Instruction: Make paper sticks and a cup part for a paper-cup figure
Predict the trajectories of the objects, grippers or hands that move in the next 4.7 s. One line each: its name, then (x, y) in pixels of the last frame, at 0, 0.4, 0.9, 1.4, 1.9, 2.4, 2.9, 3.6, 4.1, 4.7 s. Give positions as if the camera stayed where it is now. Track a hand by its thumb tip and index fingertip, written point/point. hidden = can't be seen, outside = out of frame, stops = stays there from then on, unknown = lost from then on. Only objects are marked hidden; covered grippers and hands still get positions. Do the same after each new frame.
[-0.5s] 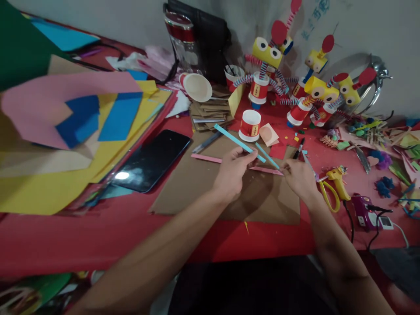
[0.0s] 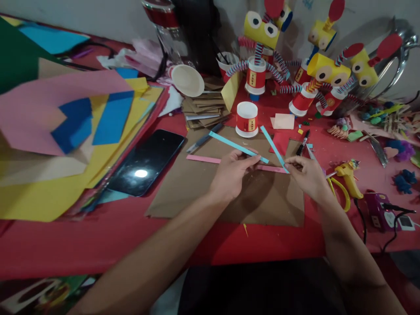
light blue paper strip: (239, 147) (244, 151) (246, 153) (246, 153) (245, 152) (245, 154) (245, 154) (246, 156) (247, 157) (245, 159)
light blue paper strip: (274, 148) (294, 142) (291, 144) (287, 143) (286, 143) (285, 142) (287, 141) (285, 139) (282, 137) (286, 135)
left hand: (262, 155)/(256, 153) (266, 160)/(260, 158) (270, 162)/(263, 160) (270, 162)/(263, 161) (270, 161)/(262, 159) (272, 164)/(262, 161) (271, 164)/(263, 161) (272, 162)/(263, 161) (269, 160)/(260, 158) (279, 165)/(266, 161)
right hand: (285, 165)/(281, 166) (278, 163)/(279, 166) (278, 164)/(277, 167) (278, 163)/(278, 164) (273, 167)/(274, 171) (273, 168)/(276, 167) (274, 167)/(273, 168) (281, 158)/(283, 162) (282, 155)/(279, 162) (276, 165)/(277, 168)

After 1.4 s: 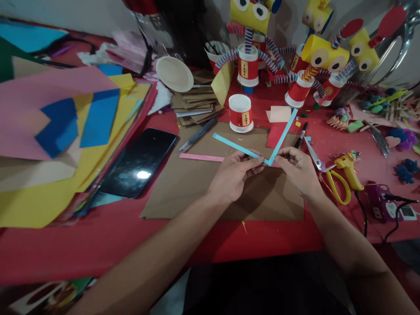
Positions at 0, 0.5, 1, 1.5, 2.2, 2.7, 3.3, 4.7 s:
light blue paper strip: (241, 149) (239, 147) (239, 149) (240, 149) (240, 152) (241, 153) (239, 155) (282, 191)
light blue paper strip: (283, 136) (282, 136) (280, 135) (283, 133) (280, 132) (277, 129) (281, 127) (273, 127)
left hand: (266, 157)/(259, 156) (266, 156)/(258, 154) (268, 159)/(258, 156) (268, 159)/(259, 156) (268, 157)/(259, 156) (266, 155)/(256, 153) (275, 160)/(261, 157) (273, 167)/(266, 160)
right hand: (275, 158)/(274, 159) (269, 162)/(272, 166) (270, 164)/(273, 162) (271, 162)/(270, 163) (278, 152)/(280, 157) (278, 149)/(275, 157) (273, 160)/(274, 164) (268, 166)/(268, 166)

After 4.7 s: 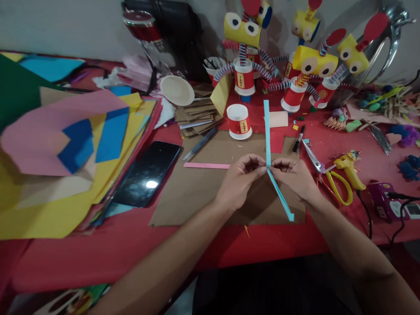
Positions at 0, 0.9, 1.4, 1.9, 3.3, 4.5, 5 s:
light blue paper strip: (281, 194) (279, 193) (299, 160) (296, 151) (283, 131) (288, 138) (266, 127)
light blue paper strip: (267, 133) (248, 133) (243, 132) (246, 134) (238, 141) (243, 142) (240, 148)
left hand: (271, 171)/(264, 164) (269, 167)/(262, 164) (267, 163)/(259, 164) (270, 166)/(262, 165) (266, 161)/(260, 163) stops
right hand: (266, 170)/(267, 170) (262, 174)/(264, 170) (262, 168)/(263, 169) (263, 166)/(264, 167) (273, 156)/(276, 169) (266, 163)/(267, 166) (281, 150)/(280, 165)

